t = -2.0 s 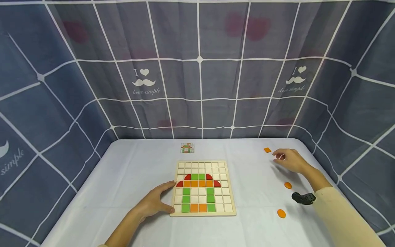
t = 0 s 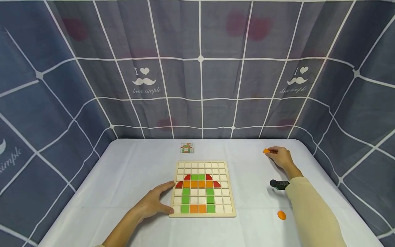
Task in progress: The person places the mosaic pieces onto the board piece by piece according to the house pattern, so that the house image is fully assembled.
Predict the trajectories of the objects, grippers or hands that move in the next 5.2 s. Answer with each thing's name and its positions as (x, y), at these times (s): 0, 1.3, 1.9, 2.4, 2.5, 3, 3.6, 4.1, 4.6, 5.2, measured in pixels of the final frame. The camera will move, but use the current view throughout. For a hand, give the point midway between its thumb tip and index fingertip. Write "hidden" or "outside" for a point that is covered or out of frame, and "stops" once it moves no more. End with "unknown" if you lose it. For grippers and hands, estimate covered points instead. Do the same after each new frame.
orange square mosaic piece: (267, 151) (245, 150) (230, 155) (214, 165) (211, 165) (203, 170) stops
right hand: (268, 152) (246, 152) (230, 157) (213, 166) (210, 167) (201, 172) (199, 173) (202, 172) (222, 172) (248, 184)

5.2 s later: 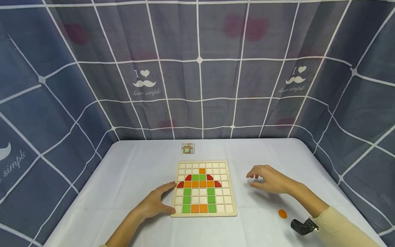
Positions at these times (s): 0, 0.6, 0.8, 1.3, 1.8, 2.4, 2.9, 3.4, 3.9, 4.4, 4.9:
orange round mosaic piece: (283, 213) (283, 213) (283, 213) (281, 211) (272, 197) (243, 171) (221, 163) (205, 162) (202, 165) stops
right hand: (248, 183) (279, 206) (283, 214) (281, 214) (271, 201) (242, 174) (220, 165) (202, 165) (199, 165) (209, 164) (228, 164)

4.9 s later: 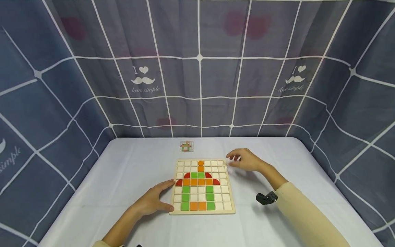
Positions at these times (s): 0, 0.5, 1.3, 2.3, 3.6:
orange round mosaic piece: (287, 183) (287, 183) (287, 184) (261, 171) (209, 161)
right hand: (227, 162) (254, 170) (286, 186) (260, 173) (205, 163)

